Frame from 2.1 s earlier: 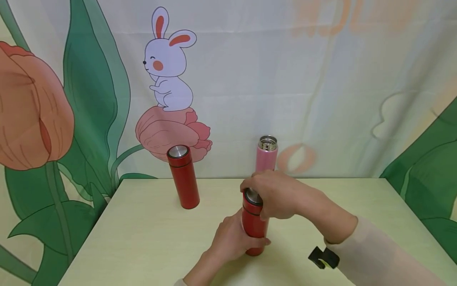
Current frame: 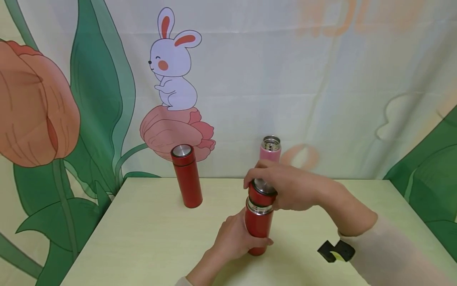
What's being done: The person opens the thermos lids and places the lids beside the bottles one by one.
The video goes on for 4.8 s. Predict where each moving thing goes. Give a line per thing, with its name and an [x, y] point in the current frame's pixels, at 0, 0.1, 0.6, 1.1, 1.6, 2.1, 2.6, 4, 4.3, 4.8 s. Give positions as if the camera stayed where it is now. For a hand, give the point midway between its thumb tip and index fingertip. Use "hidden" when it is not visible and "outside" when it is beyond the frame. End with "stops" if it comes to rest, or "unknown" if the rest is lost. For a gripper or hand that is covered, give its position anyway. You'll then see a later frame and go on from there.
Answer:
red thermos bottle: [258, 228] [258, 228] [259, 227] [259, 227] [259, 226] [258, 226] [258, 225] [257, 224] [255, 219] [245, 199]
red thermos lid: [262, 192] [263, 191] [269, 187] [279, 186] [286, 191] [290, 195] [293, 203] [285, 224] [283, 224] [272, 212]
left hand: [256, 216] [256, 215] [256, 216] [257, 216] [256, 216] [256, 216] [257, 215] [252, 218] [251, 214] [242, 197]
right hand: [251, 193] [251, 193] [255, 190] [262, 189] [267, 189] [272, 190] [275, 196] [268, 217] [267, 217] [258, 205]

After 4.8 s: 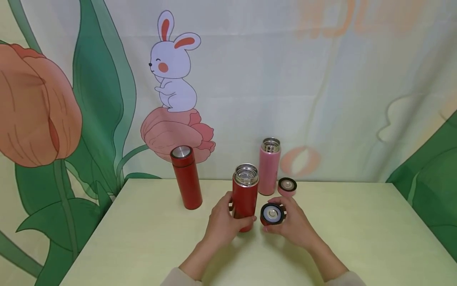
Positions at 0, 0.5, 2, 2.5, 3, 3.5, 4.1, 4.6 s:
red thermos bottle: [244, 201] [235, 185] [221, 170] [219, 167] stops
red thermos lid: [272, 214] [262, 201] [240, 187] stops
left hand: [241, 199] [233, 185] [217, 170] [216, 169] [216, 168] [214, 171] [213, 182] [206, 192]
right hand: [257, 207] [249, 194] [234, 182] [233, 180] [232, 179] [232, 181] [230, 186] [215, 190]

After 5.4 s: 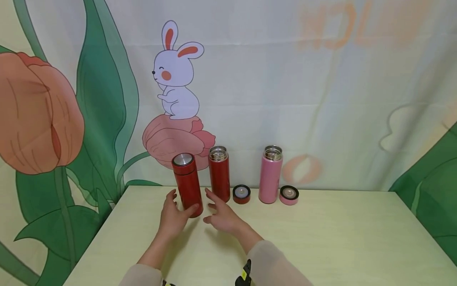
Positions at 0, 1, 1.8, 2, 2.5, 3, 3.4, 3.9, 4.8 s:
red thermos bottle with lid: [188, 185] [189, 188] [229, 204] [241, 207] [255, 216] [260, 221] stops
left hand: [186, 191] [194, 190] [229, 204] [238, 206] [251, 214] [255, 218] [255, 220] [255, 221] [259, 214]
right hand: [202, 196] [201, 197] [225, 206] [234, 210] [247, 219] [249, 221] [249, 222] [248, 222] [258, 201]

